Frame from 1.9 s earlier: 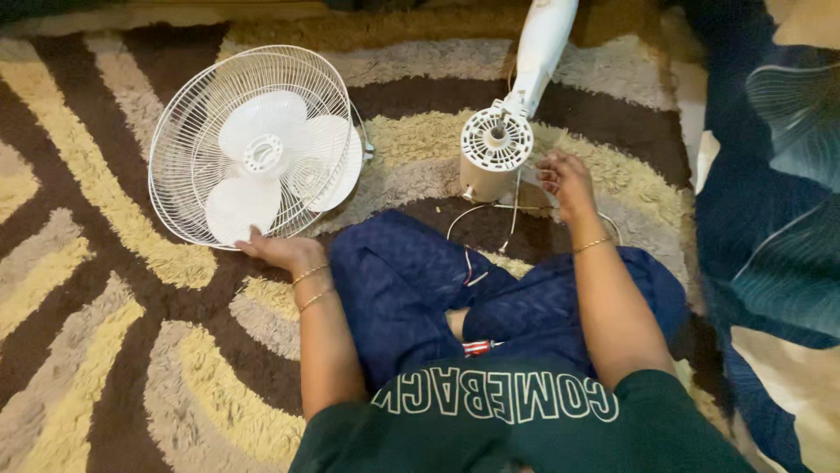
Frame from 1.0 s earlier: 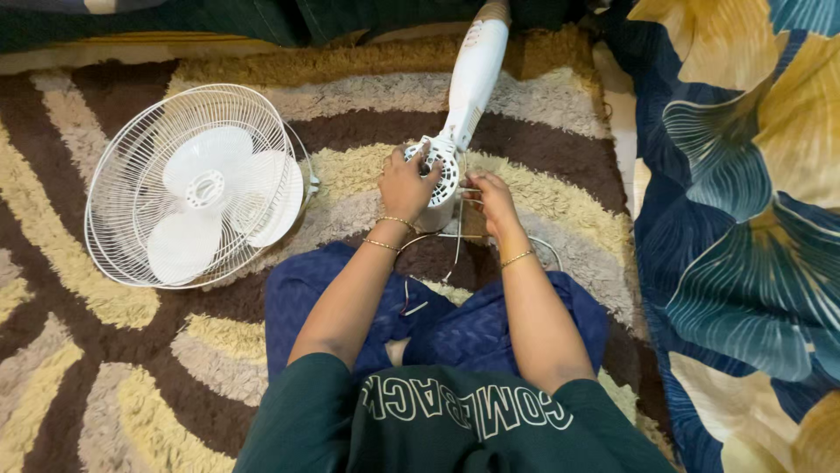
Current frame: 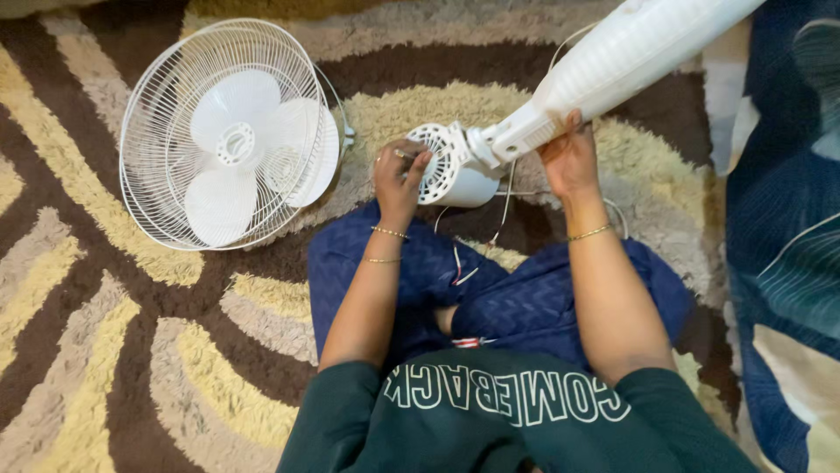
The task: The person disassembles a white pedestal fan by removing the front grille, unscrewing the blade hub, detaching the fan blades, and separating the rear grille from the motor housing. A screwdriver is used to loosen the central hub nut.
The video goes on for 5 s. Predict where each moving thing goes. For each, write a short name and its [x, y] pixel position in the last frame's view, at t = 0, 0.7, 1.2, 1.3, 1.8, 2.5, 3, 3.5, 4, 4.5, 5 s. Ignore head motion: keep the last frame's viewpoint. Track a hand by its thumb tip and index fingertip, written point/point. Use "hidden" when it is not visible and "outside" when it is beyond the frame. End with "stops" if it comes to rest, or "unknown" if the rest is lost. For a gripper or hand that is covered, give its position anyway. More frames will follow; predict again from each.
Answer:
white fan motor and stand body: [528, 129] [505, 147] [493, 159] [496, 157] [501, 165] [519, 160] [519, 159] [515, 141] [506, 142] stops
left hand: [432, 157]/[424, 153] [375, 142]/[387, 143] [374, 121]/[381, 119] [385, 128]/[384, 116] [408, 123]/[381, 97] [435, 189]/[395, 135] [435, 198]/[415, 155] [478, 343]/[481, 334] [479, 343]/[479, 332] [502, 359]/[500, 340] [479, 338]/[480, 324]
right hand: [578, 118]/[567, 97] [549, 141]/[513, 121] [511, 153]/[496, 149] [509, 154]/[500, 151] [500, 166]/[503, 164] [552, 155]/[543, 153] [548, 155]/[543, 152] [545, 153]/[533, 156] [546, 166]/[541, 168] [545, 166]/[539, 165] [563, 165]/[556, 157]

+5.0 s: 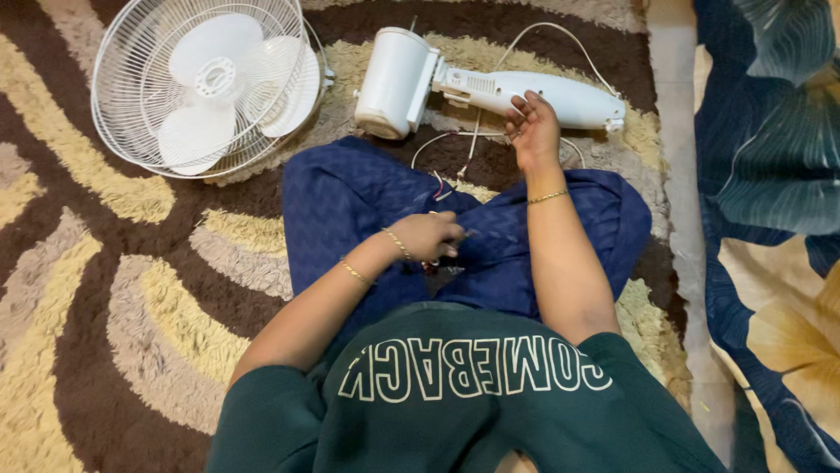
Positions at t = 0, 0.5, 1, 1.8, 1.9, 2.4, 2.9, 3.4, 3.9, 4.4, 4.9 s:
red-handled screwdriver: [440, 263] [464, 195] [496, 143] [439, 154] [441, 154] [457, 113] [452, 114] [452, 118] [443, 123] [439, 122] [438, 143]
metal screwdriver shaft: hidden [416, 132] [445, 65] [341, 78] [220, 51] [390, 83] [389, 96] [389, 97] [393, 107] [402, 107] [389, 113]
left hand: [455, 256]/[456, 244] [426, 129]/[424, 123] [437, 40]/[433, 31] [323, 67]/[331, 71] [238, 55]/[229, 46] [382, 88]/[383, 81] [379, 98]/[380, 96] [377, 97]/[378, 95] [385, 110]/[382, 109] [395, 108]/[396, 111] [408, 136]/[414, 131]
right hand: [535, 100]/[529, 94] [481, 123]/[450, 159] [499, 149]/[480, 137] [442, 147]/[431, 156] [441, 154]/[432, 163] [447, 128]/[452, 109] [445, 131]/[448, 109] [444, 136]/[449, 113] [440, 139]/[441, 117] [434, 138]/[440, 123] [440, 152]/[435, 154]

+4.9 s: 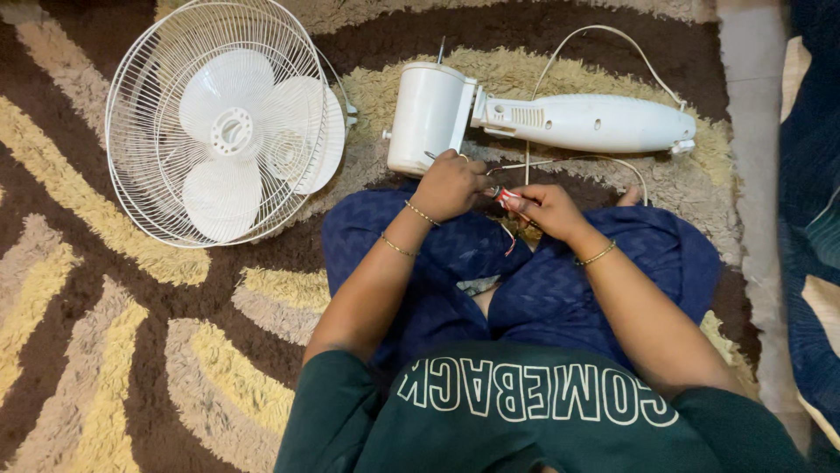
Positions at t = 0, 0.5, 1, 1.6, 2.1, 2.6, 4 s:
white fan motor and stand body: [534, 117] [534, 117] [534, 117] [534, 117] [537, 120] [522, 120] [490, 113]
red-handled screwdriver: [512, 198] [508, 183] [506, 186] [570, 151] [557, 156] [598, 139] [538, 190]
metal screwdriver shaft: [459, 172] [469, 135] [469, 137] [597, 84] [573, 85] [647, 62] [513, 130]
left hand: [482, 196]/[487, 188] [452, 120]/[456, 108] [455, 119]/[463, 116] [496, 131]/[495, 138] [476, 106]/[483, 96] [460, 94]/[467, 98] [437, 103]/[447, 93]
right hand: [512, 203]/[504, 203] [498, 191]/[503, 179] [499, 193]/[496, 184] [560, 153]/[563, 144] [543, 161]/[551, 149] [579, 143]/[590, 130] [556, 171]/[529, 168]

